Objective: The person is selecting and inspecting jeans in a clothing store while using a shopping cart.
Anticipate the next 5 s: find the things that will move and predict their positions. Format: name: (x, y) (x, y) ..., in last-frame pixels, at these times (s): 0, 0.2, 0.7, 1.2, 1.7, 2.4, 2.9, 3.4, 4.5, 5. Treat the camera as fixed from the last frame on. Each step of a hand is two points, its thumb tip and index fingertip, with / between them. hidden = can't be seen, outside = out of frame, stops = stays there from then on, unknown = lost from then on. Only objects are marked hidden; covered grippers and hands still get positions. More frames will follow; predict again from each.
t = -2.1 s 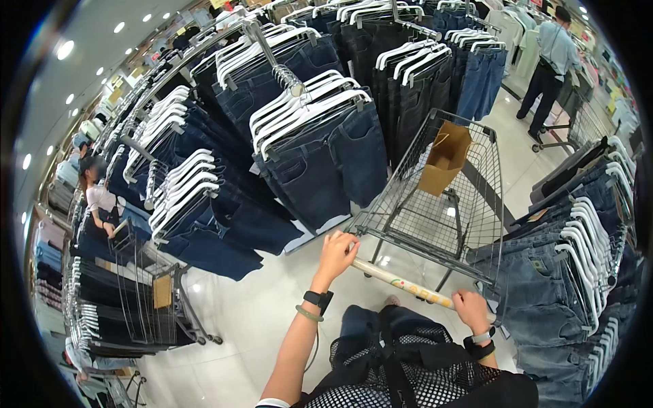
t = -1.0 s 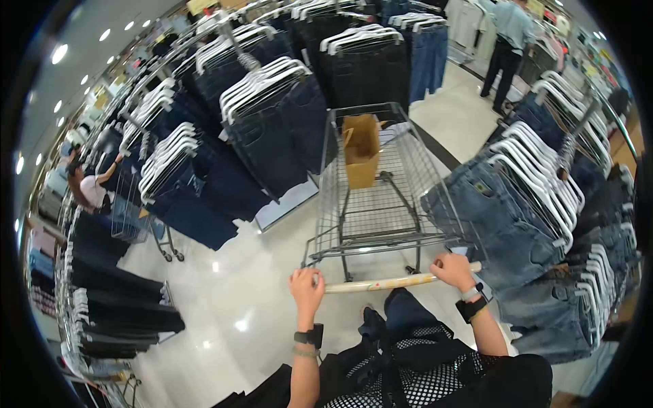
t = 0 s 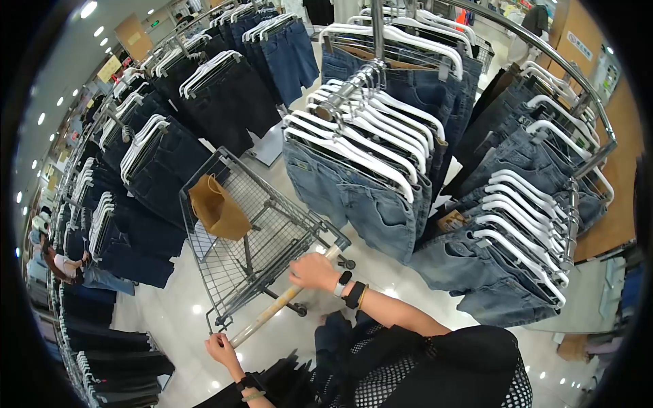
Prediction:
metal shopping cart: (255, 240) (265, 253) (289, 298) (308, 343) (328, 340) (335, 331) (338, 332) (336, 330) (314, 329) (306, 329)
light blue denim shorts: (480, 277) (480, 277) (480, 277) (480, 277) (480, 277) (480, 277) (480, 277) (480, 277) (470, 274) (412, 210)
white clip hanger: (522, 263) (522, 263) (522, 263) (522, 263) (522, 263) (522, 263) (522, 263) (524, 261) (517, 258) (552, 160)
left hand: (222, 335)/(224, 338) (239, 351)/(240, 353) (274, 390)/(274, 391) outside (386, 395)/(384, 400) (387, 366)/(384, 370) (379, 390)/(376, 388) (376, 406)/(369, 400) (380, 401)/(372, 403) (384, 401)/(376, 402)
right hand: (293, 274)/(303, 271) (308, 280)/(317, 277) (346, 320)/(351, 316) (376, 351)/(385, 346) (394, 348)/(401, 341) (398, 341)/(405, 337) (453, 333)/(451, 329) (547, 288)/(554, 282) (554, 294)/(557, 294) (592, 286)/(584, 283)

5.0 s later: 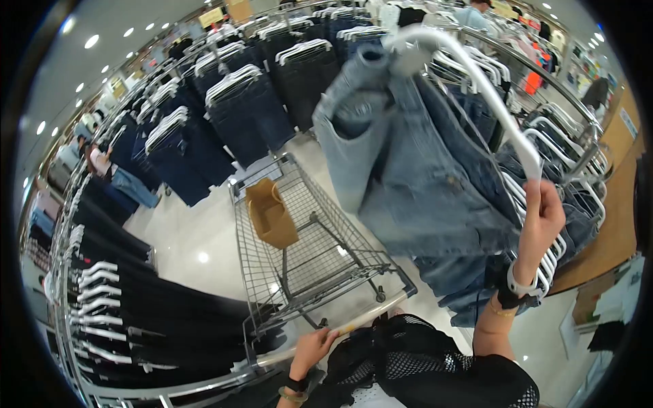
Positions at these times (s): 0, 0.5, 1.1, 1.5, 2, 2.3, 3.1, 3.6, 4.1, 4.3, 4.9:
metal shopping cart: (304, 250) (308, 273) (292, 260) (296, 249) stops
light blue denim shorts: (418, 168) (332, 166) (390, 252) (387, 278) (372, 282) (349, 282) (369, 273) (341, 293) (340, 296) (336, 295) (332, 282)
white clip hanger: (500, 112) (453, 120) (446, 218) (411, 251) (379, 262) (368, 284) (381, 271) (357, 274) (365, 290) (360, 283) (492, 235)
left hand: (337, 334)/(330, 337) (338, 340)/(330, 338) (339, 347)/(333, 341) (319, 256)/(291, 221) (315, 295)/(305, 289) (319, 335)/(315, 327) (326, 317)/(317, 302) (307, 313)/(304, 315) (305, 316)/(305, 309) (278, 313)/(266, 309) (289, 299)/(287, 299)
right hand: (532, 178)/(528, 186) (452, 154)/(438, 164) (455, 247)/(450, 236) (444, 299)/(436, 283) (442, 252)/(445, 240) (307, 322)/(319, 310) (323, 304)/(331, 294) (397, 269)/(394, 249) (402, 269)/(412, 266) (410, 253)/(423, 258) (514, 274)/(517, 289)

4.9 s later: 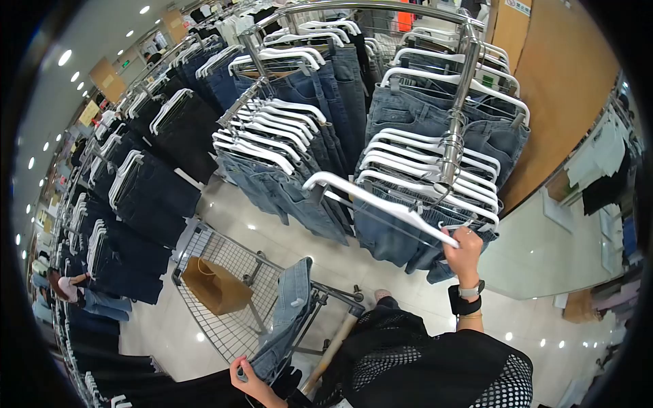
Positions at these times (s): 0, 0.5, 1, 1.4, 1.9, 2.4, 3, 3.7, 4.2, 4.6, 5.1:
light blue denim shorts: (286, 316) (277, 316) (264, 338) (263, 355) (194, 358) (281, 397) (289, 365) (274, 369) (271, 368) (289, 369) (288, 367)
white clip hanger: (393, 209) (413, 192) (415, 204) stops
left hand: (243, 360)/(243, 360) (248, 363)/(249, 365) (261, 383)/(260, 385) (243, 400)/(241, 400) outside outside (271, 404)/(259, 406) outside outside outside (246, 381)/(232, 372)
right hand: (443, 232)/(456, 244) (445, 236)/(461, 230) (317, 282)/(302, 263) (285, 281)/(290, 276) (201, 241)/(216, 238) (431, 327)/(400, 329) (304, 297)/(307, 286) (286, 289)/(290, 291) (309, 274)/(317, 271) (296, 333)/(287, 322) (279, 356)/(270, 349)

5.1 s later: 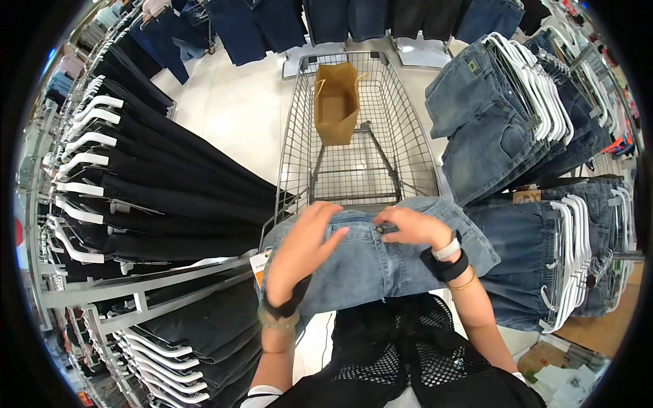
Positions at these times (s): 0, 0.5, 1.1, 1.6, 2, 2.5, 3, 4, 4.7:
light blue denim shorts: (375, 257) (398, 266) (435, 259) (464, 280) (473, 282) (477, 279) (482, 278) (485, 271) (480, 271)
left hand: (344, 237)/(337, 210) (384, 265)/(379, 249) (432, 275)/(424, 271) (461, 303)/(451, 290) (466, 302)/(462, 291) (477, 298)/(475, 291) (483, 294)/(478, 288) (486, 292)/(478, 288) (484, 288)/(480, 284)
right hand: (383, 240)/(378, 223) (411, 250)/(411, 245) (444, 284)/(451, 275) (485, 301)/(489, 297) (488, 309)/(494, 300) (491, 303)/(497, 295) (495, 297)/(504, 290) (498, 289)/(503, 282) (503, 278)/(502, 275)

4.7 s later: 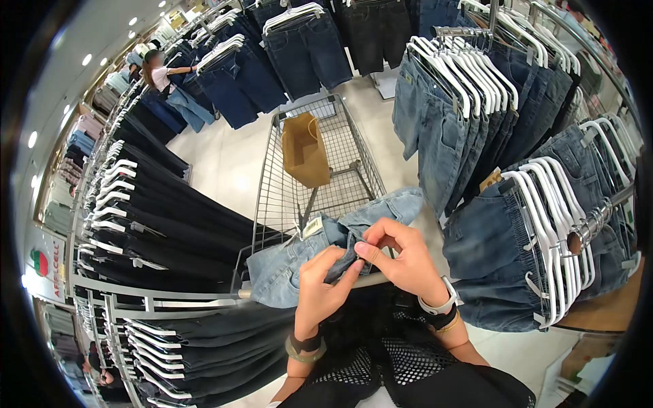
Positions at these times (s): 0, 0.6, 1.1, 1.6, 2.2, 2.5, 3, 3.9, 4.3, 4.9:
light blue denim shorts: (335, 243) (322, 234) (310, 214) (286, 204) (275, 202) (257, 205) (273, 216) (247, 189) (268, 189) (295, 212)
left hand: (360, 264)/(348, 258) (305, 247)/(307, 246) (294, 215)/(297, 217) (256, 181)/(260, 184) (245, 123)/(244, 123) (230, 118)/(222, 109) (214, 149)/(185, 147) (247, 152)/(243, 147) (258, 161)/(259, 162) (286, 170)/(288, 173)
right hand: (361, 247)/(372, 247) (353, 233)/(368, 234) (334, 230)/(328, 212) (336, 197)/(324, 183) (311, 183)/(305, 145) (302, 159)/(285, 125) (259, 150)/(290, 182) (205, 88)/(253, 135) (210, 105)/(256, 106) (242, 148)/(270, 134)

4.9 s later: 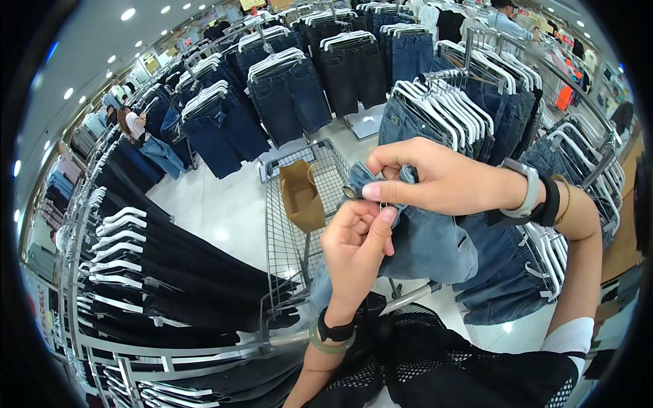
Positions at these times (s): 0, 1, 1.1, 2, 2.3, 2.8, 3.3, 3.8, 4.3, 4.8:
light blue denim shorts: (408, 240) (396, 220) (398, 223) (360, 289) (357, 290) (353, 284) (353, 282) (369, 317) (360, 285) (349, 282)
left hand: (391, 211)/(387, 214) (332, 210)/(300, 173) (357, 211)/(339, 174) (304, 344)/(300, 339) (290, 324)/(277, 320) (279, 299)/(280, 296) (228, 320)/(225, 312) outside (304, 336)/(283, 309) (276, 291)/(267, 293)
right hand: (374, 195)/(374, 183) (387, 154)/(382, 160) (383, 163)/(376, 170) (440, 307)/(435, 298) (425, 272)/(432, 246) (428, 226)/(425, 220) (478, 236)/(479, 218) (541, 291)/(537, 293) (446, 273)/(438, 249) (433, 246)/(434, 233)

